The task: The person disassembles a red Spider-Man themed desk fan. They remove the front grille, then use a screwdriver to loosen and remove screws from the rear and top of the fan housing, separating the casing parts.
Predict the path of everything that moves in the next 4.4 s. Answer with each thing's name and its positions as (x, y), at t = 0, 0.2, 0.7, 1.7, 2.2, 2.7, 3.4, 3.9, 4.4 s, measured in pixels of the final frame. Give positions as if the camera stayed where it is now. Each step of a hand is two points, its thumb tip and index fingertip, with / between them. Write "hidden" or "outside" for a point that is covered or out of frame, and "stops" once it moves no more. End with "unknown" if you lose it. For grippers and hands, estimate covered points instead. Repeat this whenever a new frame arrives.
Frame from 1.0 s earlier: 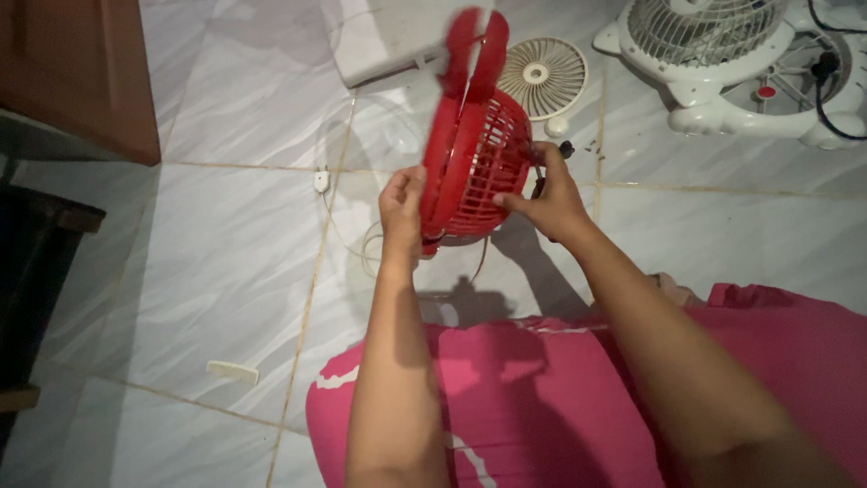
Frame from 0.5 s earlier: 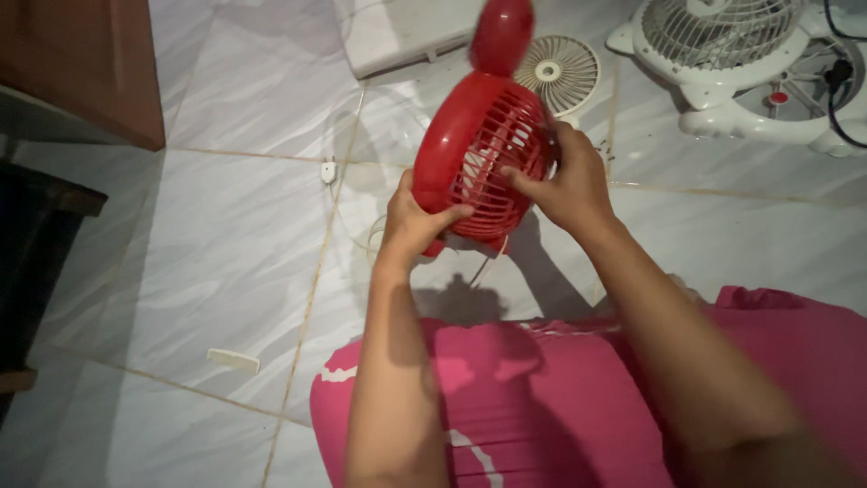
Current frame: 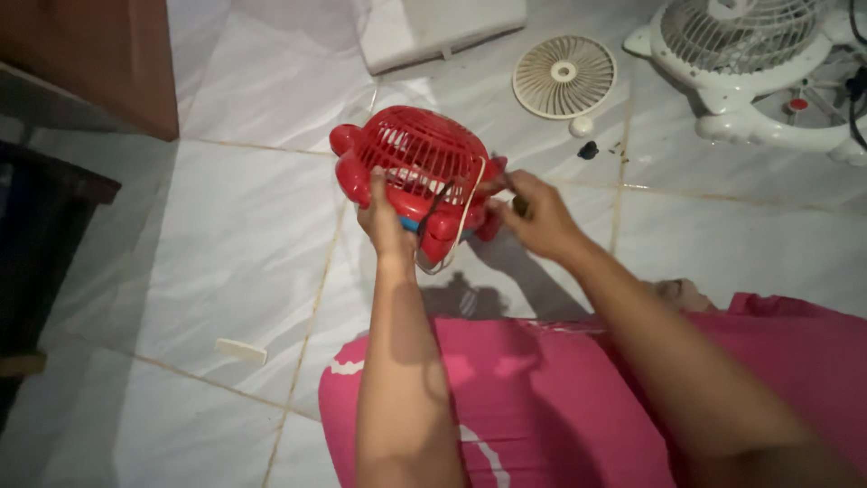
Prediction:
red Spider-Man desk fan: (420, 176) (441, 166) (458, 164) (412, 169) (407, 162) (413, 157) (420, 128) (438, 129) (389, 122)
purple-handled screwdriver: (518, 201) (510, 201) (531, 210) (693, 177) (699, 161) (602, 169) (582, 168) (590, 169) (640, 161)
black cable tie: (432, 211) (470, 215) (496, 219) (656, 165) (659, 206) (566, 179) (583, 180) stops
black cable tie: hidden hidden hidden (483, 203) hidden hidden (526, 166) (546, 186) (510, 151)
left hand: (380, 172)/(378, 164) (422, 166)/(409, 166) (454, 164)/(434, 171) (374, 169)/(363, 170) (401, 160)/(379, 166) (393, 165)/(376, 160) (341, 183)/(362, 144) (353, 183)/(380, 156) (319, 188)/(337, 129)
right hand: (493, 206)/(488, 185) (489, 208)/(493, 203) (508, 226)/(505, 224) (664, 174)/(658, 176) (684, 167)/(686, 175) (577, 170)/(581, 162) (558, 144)/(536, 146) (558, 181)/(558, 177) (612, 137)/(599, 148)

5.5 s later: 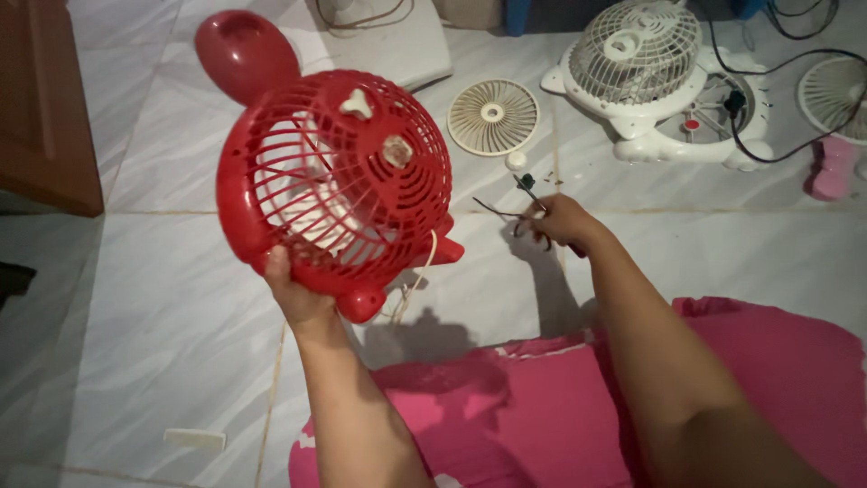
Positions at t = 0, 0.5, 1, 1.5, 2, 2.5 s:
red Spider-Man desk fan: (336, 183) (353, 192) (397, 201) (433, 226) (443, 215) (432, 225)
purple-handled screwdriver: (547, 214) (554, 226) (560, 266) (560, 266) (560, 266) hidden
black cable tie: (528, 228) (510, 210) (570, 243) (570, 243) (570, 243) hidden
left hand: (275, 246)/(289, 235) (340, 229)/(314, 214) (448, 235)/(416, 233) (398, 244)/(342, 219) (401, 251)/(371, 224) (402, 226)/(399, 203)
right hand: (528, 225)/(524, 223) (551, 240)/(553, 234) (466, 224)/(463, 203) (493, 223)/(488, 166) (503, 198)/(499, 151) (486, 207)/(478, 163)

